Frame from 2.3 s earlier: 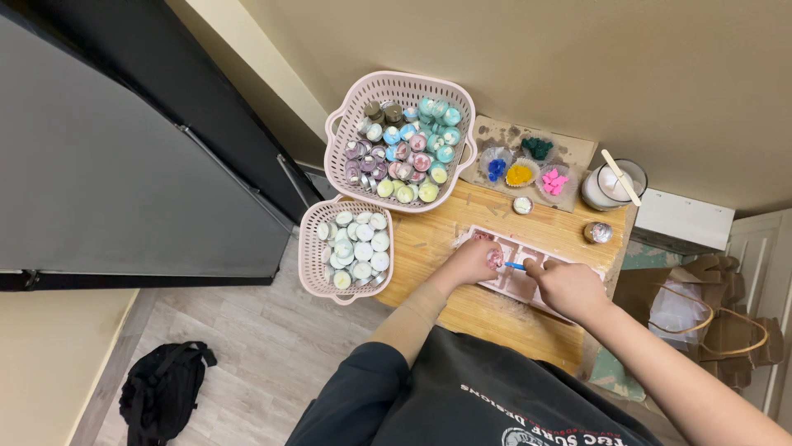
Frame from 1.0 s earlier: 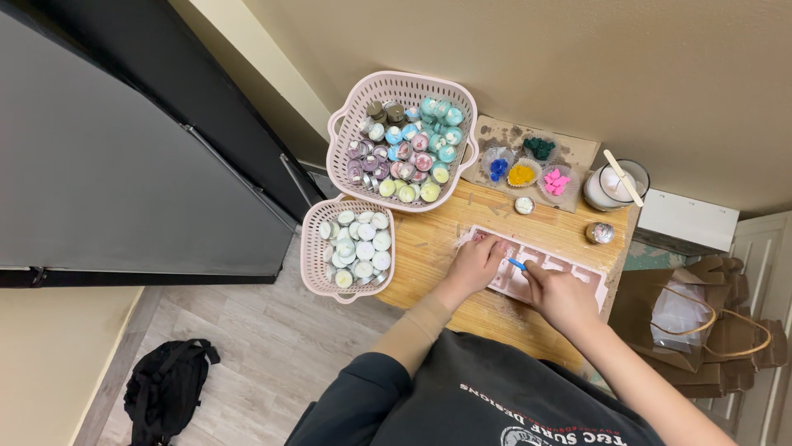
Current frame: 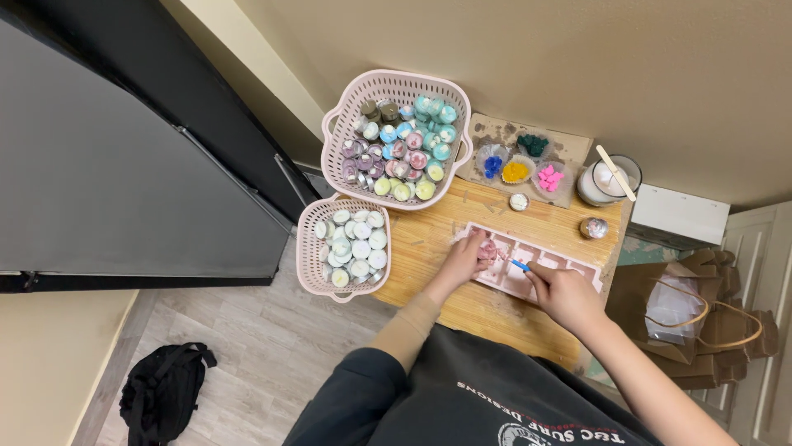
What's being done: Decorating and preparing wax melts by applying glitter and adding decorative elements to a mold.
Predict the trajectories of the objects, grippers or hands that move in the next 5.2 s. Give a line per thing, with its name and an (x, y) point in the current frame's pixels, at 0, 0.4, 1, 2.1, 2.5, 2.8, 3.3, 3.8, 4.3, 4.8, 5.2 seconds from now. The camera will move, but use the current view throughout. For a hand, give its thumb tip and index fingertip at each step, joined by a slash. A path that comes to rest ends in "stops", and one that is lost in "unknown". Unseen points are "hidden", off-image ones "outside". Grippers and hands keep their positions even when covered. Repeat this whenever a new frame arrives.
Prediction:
blue-handled craft tool: (526, 269) (517, 268) (514, 268) (509, 269) (508, 267) (505, 270) (507, 267) (513, 262) (509, 278) (531, 272) (529, 273)
left hand: (482, 232)/(487, 249) (496, 242)/(491, 262) (494, 240)/(499, 254) (491, 244)/(492, 263) (489, 240)/(490, 262) (487, 238)/(488, 256) (491, 245)/(490, 264) (495, 247)/(485, 252) (488, 272)/(492, 250) (478, 244)/(489, 240) (478, 235)/(490, 251)
right hand: (529, 279)/(528, 272) (525, 282)/(523, 270) (519, 275)/(515, 270) (526, 287)/(520, 271) (512, 275)/(509, 268) (507, 277)/(504, 270) (511, 275)/(511, 272) (514, 275)/(511, 264) (516, 288)/(514, 279) (530, 273)/(529, 271) (538, 274)/(531, 271)

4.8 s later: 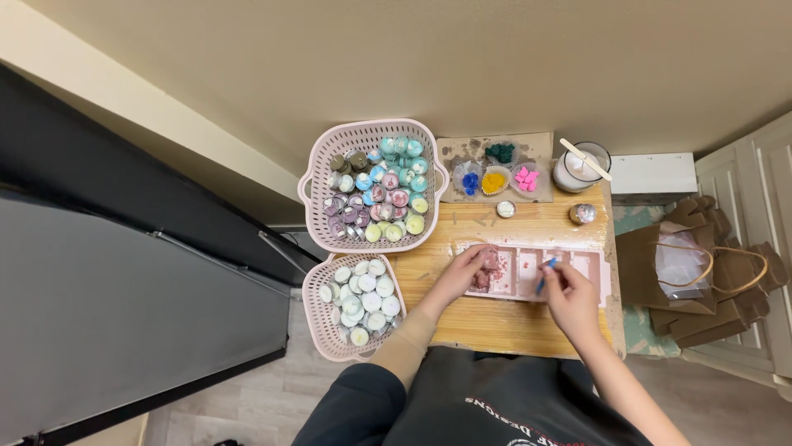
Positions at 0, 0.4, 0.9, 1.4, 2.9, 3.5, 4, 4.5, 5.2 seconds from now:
blue-handled craft tool: (547, 270) (546, 272) (537, 265) (525, 271) (543, 221) (550, 234) (550, 246) (553, 248) (556, 250)
small metal tin of pink wax: (489, 260) (493, 261) (496, 263) (499, 258) stops
left hand: (485, 255)/(494, 248) (482, 247)/(498, 258) (485, 238)/(502, 255) (494, 242)/(500, 256) (500, 248)/(505, 254) (496, 241)/(510, 259) (496, 240)/(509, 258) (485, 230)/(506, 247) (500, 238)/(508, 254)
right hand: (546, 271)/(545, 269) (555, 270)/(547, 269) (536, 263)/(532, 261) (528, 273)/(523, 266) (528, 229)/(522, 246) (536, 235)/(526, 250) (539, 244)/(529, 254) (541, 245)/(526, 253) (536, 251)/(536, 248)

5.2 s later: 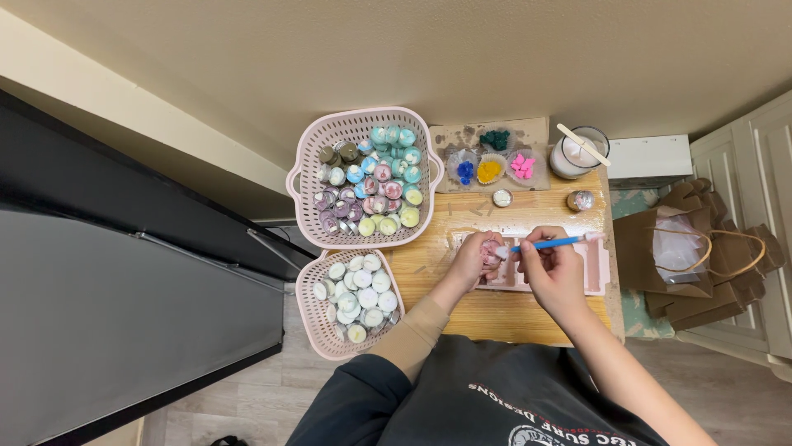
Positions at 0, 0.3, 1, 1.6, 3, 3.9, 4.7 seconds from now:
blue-handled craft tool: (544, 244) (539, 251) (545, 240) (534, 253) (517, 250) (511, 257) (518, 264)
left hand: (488, 232)/(497, 249) (487, 233)/(496, 252) (489, 235)/(501, 251) (485, 235)/(492, 250) (501, 246)/(507, 224) (489, 235)/(509, 243) (492, 235)/(515, 257)
right hand: (524, 246)/(524, 243) (540, 241)/(525, 249) (539, 233)/(525, 244) (539, 249)/(556, 210) (536, 267)/(537, 257) (529, 272)/(530, 264) (534, 277)/(522, 266)

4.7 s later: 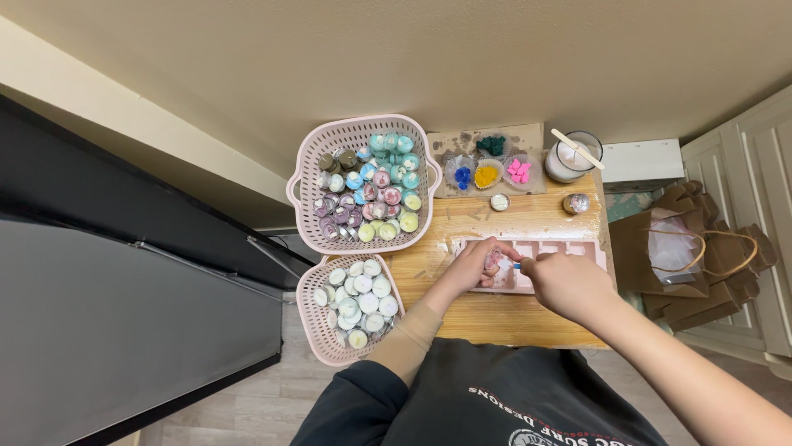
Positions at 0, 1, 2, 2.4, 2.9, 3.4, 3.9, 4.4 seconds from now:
blue-handled craft tool: (519, 265) (525, 264) (519, 273) (517, 276) (512, 279) stops
left hand: (493, 237)/(516, 259) (499, 257)/(511, 238) (490, 246)/(503, 259) (490, 249)/(504, 261) (498, 255)/(505, 262) (498, 252)/(506, 263) (493, 252)/(503, 261) (494, 253)/(504, 271)
right hand: (535, 278)/(523, 268) (528, 268)/(527, 267) (519, 279)/(519, 276) (521, 279)/(518, 279) (518, 286)/(511, 281) (510, 283)/(509, 281) (508, 282)/(507, 280) (507, 284)/(508, 286)

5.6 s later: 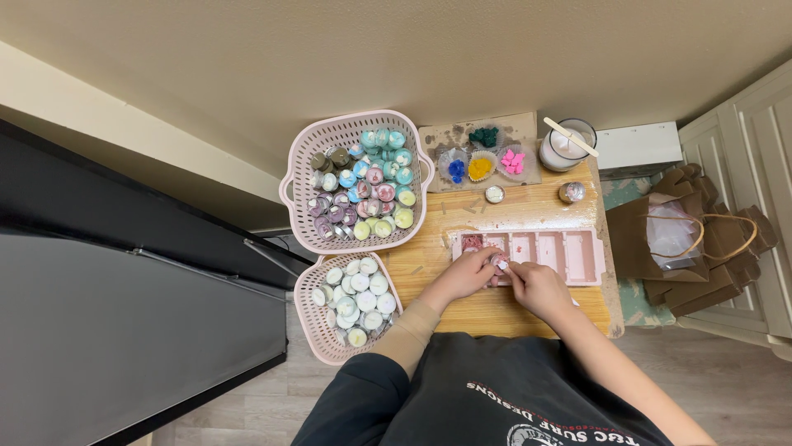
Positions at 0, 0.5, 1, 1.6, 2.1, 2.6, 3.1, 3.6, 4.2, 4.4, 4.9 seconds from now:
small metal tin of pink wax: (499, 261) (500, 263) (499, 263) (492, 263) (491, 259) (481, 255) (481, 256) (487, 257) (492, 262) (493, 260) (488, 257)
left hand: (493, 266)/(505, 255) (496, 268)/(508, 263) (492, 265)/(507, 261) (482, 262)/(498, 257) (495, 275)/(496, 252) (485, 272)/(477, 246) (495, 272)/(482, 247) (493, 268)/(491, 248) (506, 275)/(500, 259) (509, 277)/(500, 256) (494, 276)/(491, 251)

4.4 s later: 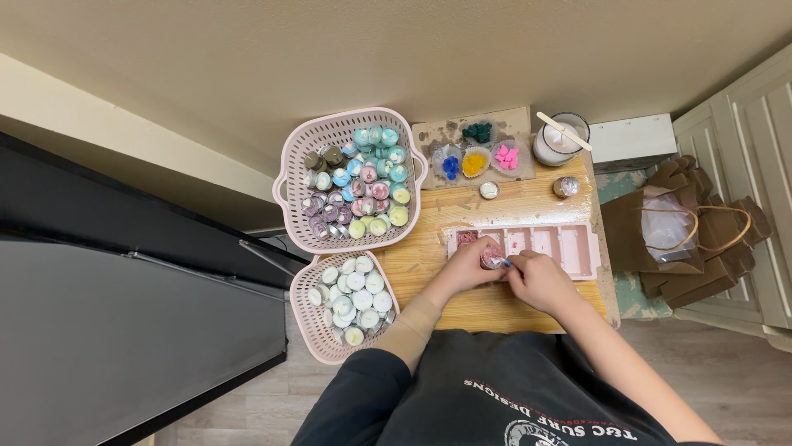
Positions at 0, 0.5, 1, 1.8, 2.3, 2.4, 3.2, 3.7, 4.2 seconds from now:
small metal tin of pink wax: (491, 256) (486, 254) (479, 244) (495, 253) (489, 252) (488, 252) (480, 252) (486, 249) (491, 249)
left hand: (507, 273)/(498, 252) (492, 273)/(489, 247) (489, 256)/(488, 236) (499, 268)/(505, 253) (493, 265)/(491, 237) (490, 266)/(485, 243) (482, 265)/(488, 243) (474, 252)/(496, 234) (489, 258)/(504, 235)

